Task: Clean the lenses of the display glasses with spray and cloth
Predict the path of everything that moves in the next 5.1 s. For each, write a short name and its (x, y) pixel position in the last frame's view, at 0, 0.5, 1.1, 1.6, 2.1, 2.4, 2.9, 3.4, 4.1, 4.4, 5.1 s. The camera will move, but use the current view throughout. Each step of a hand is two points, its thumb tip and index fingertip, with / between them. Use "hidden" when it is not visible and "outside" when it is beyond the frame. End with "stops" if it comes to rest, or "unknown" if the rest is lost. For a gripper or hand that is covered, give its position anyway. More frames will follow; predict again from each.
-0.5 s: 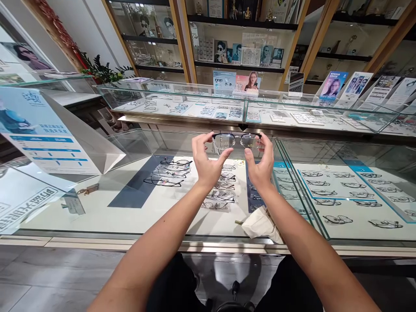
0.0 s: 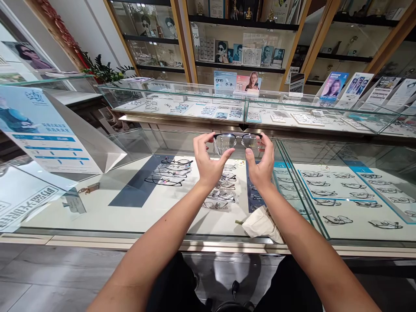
black half-rim eyeglasses: (238, 141) (237, 142) (237, 143) (237, 140) (236, 139) (236, 140) (233, 140) (235, 141) (234, 144) (234, 148) (238, 152)
left hand: (235, 149)/(215, 134) (235, 149)/(215, 134) (236, 154)/(213, 135) (233, 148)/(214, 131) (232, 147)/(211, 131) (233, 148)/(213, 130) (233, 148)/(215, 130) (233, 149)/(217, 131) (233, 148)/(216, 132) (232, 151)/(220, 134) (238, 155)/(226, 132)
right hand: (247, 151)/(260, 132) (246, 151)/(258, 134) (247, 153)/(258, 135) (245, 152)/(261, 134) (261, 148)/(260, 132) (262, 144)/(255, 134) (261, 142)/(251, 139) (261, 142)/(255, 141) (256, 145)/(252, 146) (251, 149)/(248, 150) (242, 152)/(241, 154)

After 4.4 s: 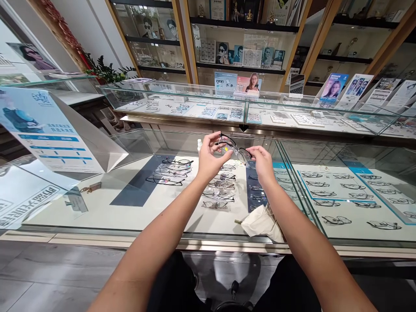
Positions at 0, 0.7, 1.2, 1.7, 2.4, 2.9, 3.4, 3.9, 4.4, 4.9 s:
black half-rim eyeglasses: (234, 148) (237, 153) (240, 148) (236, 148) (209, 208) (231, 152) (225, 156) (186, 169) (169, 179) (179, 169)
left hand: (232, 151)/(220, 134) (237, 155)/(226, 133) (242, 153)/(242, 155) (240, 151)/(236, 154) (210, 214)/(210, 219) (223, 160)/(225, 159) (223, 157)/(222, 158) (191, 169)/(191, 165) (163, 182)/(167, 180) (182, 169)/(178, 170)
right hand: (251, 150)/(247, 150) (241, 152)/(240, 155) (243, 152)/(240, 154) (248, 152)/(252, 161) (257, 151)/(266, 161) (256, 152)/(264, 161) (251, 153)/(262, 160) (255, 151)/(264, 160) (255, 152)/(263, 161) (256, 149)/(265, 160)

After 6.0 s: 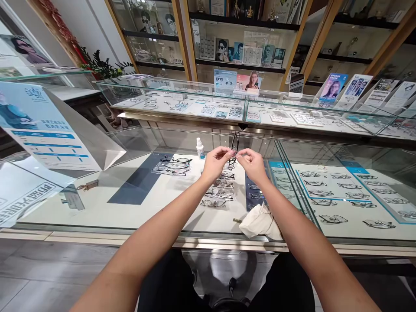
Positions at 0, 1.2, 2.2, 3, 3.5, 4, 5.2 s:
black half-rim eyeglasses: (235, 150) (236, 148) (239, 149) (226, 148) (233, 149) (238, 149) (251, 149)
left hand: (235, 151)/(232, 153) (236, 153)/(232, 156) (240, 156)/(235, 159) (229, 146)/(225, 149) (236, 154)/(233, 155) (217, 147)/(218, 149) (204, 145)/(204, 142)
right hand: (234, 155)/(238, 159) (255, 144)/(262, 140) (247, 150)/(259, 143) (247, 156)/(246, 146) (230, 161)/(229, 156) (237, 158)/(231, 156) (248, 153)/(246, 150)

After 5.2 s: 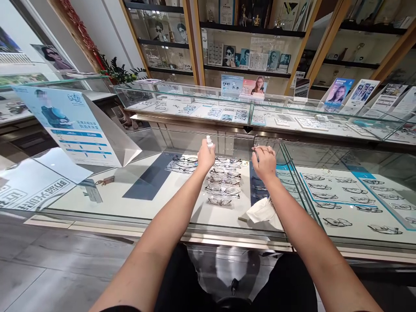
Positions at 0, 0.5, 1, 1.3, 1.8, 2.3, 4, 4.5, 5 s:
black half-rim eyeglasses: (257, 150) (247, 151) (250, 151) (244, 154) (239, 157) (241, 152) (250, 149) (256, 145) (275, 138)
small white spray bottle: (209, 144) (215, 142) (219, 149) (229, 152) (230, 154) (231, 152) hidden (208, 148) (208, 148)
cream cleaning cloth: (263, 212) (263, 212) (263, 212) (263, 212) (263, 212) (263, 212) (263, 212) (263, 212) (277, 212)
left hand: (213, 146)/(212, 143) (224, 142)/(223, 139) (212, 132)/(222, 153) (230, 145)/(230, 156) stops
right hand: (254, 154)/(252, 151) (243, 156)/(239, 157) (248, 153)/(244, 158) (240, 155)/(238, 164) (236, 157)/(234, 167) (242, 153)/(238, 161) (251, 147)/(246, 152) (258, 144)/(253, 147) (276, 136)/(270, 138)

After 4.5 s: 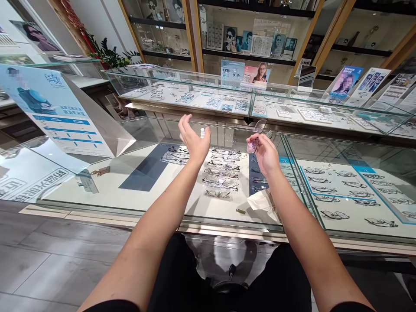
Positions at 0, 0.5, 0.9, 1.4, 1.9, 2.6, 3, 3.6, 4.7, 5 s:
black half-rim eyeglasses: (256, 136) (277, 128) (278, 128) (273, 131) (258, 134) (252, 136) (248, 136) (257, 136) (248, 138) (245, 138)
cream cleaning cloth: (261, 202) (273, 206) (274, 198) (238, 144) (233, 140) (242, 157) (242, 160) (234, 152) (238, 150) (237, 153)
left hand: (208, 131)/(196, 118) (270, 213)/(278, 208) (265, 188)/(275, 190) (233, 140)/(243, 139) (238, 137)/(233, 134) (251, 146)/(239, 145) (251, 149)/(254, 148) (234, 132)/(235, 138) (241, 136)/(239, 137) (244, 139)/(238, 141)
right hand: (258, 134)/(253, 138) (278, 126)/(272, 129) (278, 126)/(272, 129) (273, 128)/(267, 132) (259, 132)/(254, 137) (250, 137)/(246, 141) (248, 138)/(244, 143) (259, 134)/(255, 141) (249, 139)/(246, 146) (245, 141)/(243, 150)

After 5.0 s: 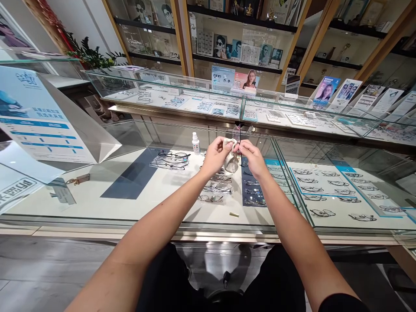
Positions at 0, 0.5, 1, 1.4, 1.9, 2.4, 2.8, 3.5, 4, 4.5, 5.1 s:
black half-rim eyeglasses: (237, 142) (235, 141) (235, 144) (233, 146) (229, 147) (231, 144) (230, 145) (245, 137) (239, 140) (234, 138) (222, 130)
cream cleaning cloth: (230, 157) (227, 152) (230, 154) (227, 152) (225, 155) (224, 152) (224, 154) (234, 164) (233, 165) (232, 158) (229, 153)
left hand: (236, 143)/(230, 145) (226, 135)/(227, 137) (231, 140)/(234, 147) (236, 146)/(234, 144) (231, 139)/(229, 147) (231, 143)/(230, 137) (234, 144)/(230, 142) (238, 145)/(238, 154) (240, 148)/(238, 158) (241, 150)/(239, 149) (233, 140)/(233, 142)
right hand: (238, 145)/(235, 153) (238, 145)/(235, 153) (235, 149)/(233, 157) (232, 152)/(231, 159) (229, 152)/(228, 161) (235, 152)/(234, 160) (232, 153)/(232, 162) (245, 141)/(241, 145) (239, 143)/(235, 147) (252, 139)/(245, 139) (248, 142)/(246, 146)

